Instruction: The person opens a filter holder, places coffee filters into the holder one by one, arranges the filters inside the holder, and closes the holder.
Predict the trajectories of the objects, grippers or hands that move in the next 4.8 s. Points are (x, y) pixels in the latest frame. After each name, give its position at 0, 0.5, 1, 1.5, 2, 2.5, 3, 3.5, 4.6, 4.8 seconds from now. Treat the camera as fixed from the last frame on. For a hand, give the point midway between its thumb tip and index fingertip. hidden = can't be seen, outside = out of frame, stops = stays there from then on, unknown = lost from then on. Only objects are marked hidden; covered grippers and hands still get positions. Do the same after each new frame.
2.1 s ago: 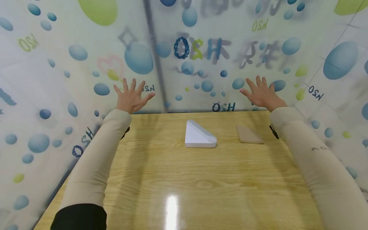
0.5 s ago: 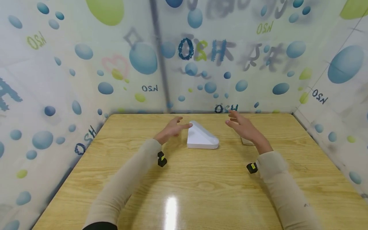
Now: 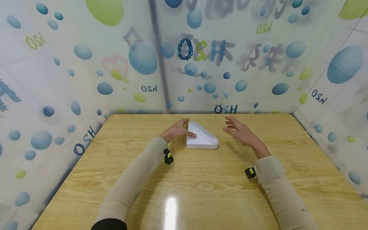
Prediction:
right hand: (221, 122) (222, 123) (222, 123) (221, 123) (215, 126) (206, 132) (200, 132) (196, 133) stops

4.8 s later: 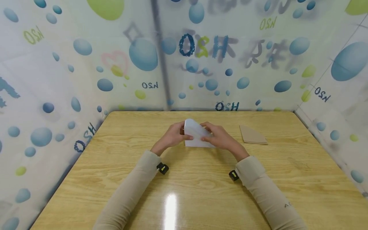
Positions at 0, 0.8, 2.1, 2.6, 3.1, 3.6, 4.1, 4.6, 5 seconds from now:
right hand: (197, 132) (198, 132) (204, 129) (208, 127) (213, 127) (220, 125) (224, 126) (228, 126) (230, 127)

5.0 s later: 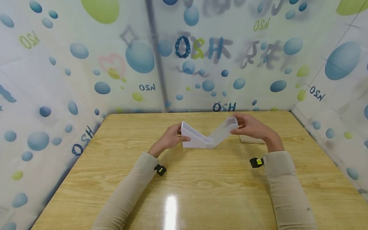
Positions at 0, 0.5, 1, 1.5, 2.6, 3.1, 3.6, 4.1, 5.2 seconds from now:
right hand: (226, 127) (228, 127) (229, 128) (230, 128) (230, 128) (234, 127) (243, 126) (248, 130) (251, 135)

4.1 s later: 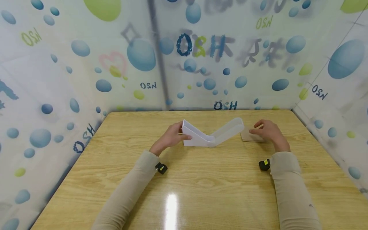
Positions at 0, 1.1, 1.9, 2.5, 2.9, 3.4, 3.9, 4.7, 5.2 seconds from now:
right hand: (249, 129) (252, 134) (252, 135) (251, 134) (251, 134) (251, 134) (253, 134) (256, 132) (257, 130)

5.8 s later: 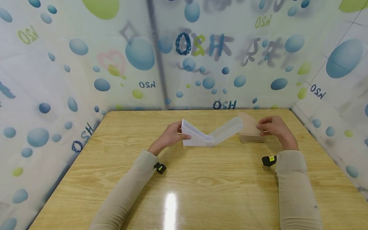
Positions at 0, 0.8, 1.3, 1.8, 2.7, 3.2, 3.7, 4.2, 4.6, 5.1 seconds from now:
brown paper coffee filter: (249, 126) (249, 120) (250, 115) (250, 110) (243, 102) (239, 101) (234, 103) (228, 104) (225, 105) (219, 108)
right hand: (255, 125) (256, 119) (256, 117) (257, 113) (252, 104) (247, 104) (242, 105) (236, 107) (233, 108) (228, 110)

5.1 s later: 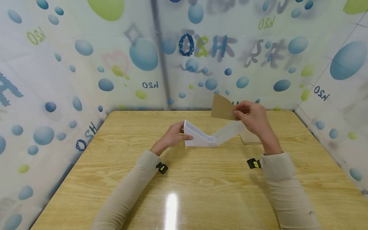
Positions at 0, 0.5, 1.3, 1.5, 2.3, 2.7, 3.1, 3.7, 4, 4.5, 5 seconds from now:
brown paper coffee filter: (222, 109) (219, 110) (212, 114) (209, 116) (203, 119) (200, 121) (197, 123) (196, 125) stops
right hand: (230, 111) (227, 112) (219, 116) (217, 117) (211, 120) (209, 122) (206, 124) (203, 126) (202, 128) stops

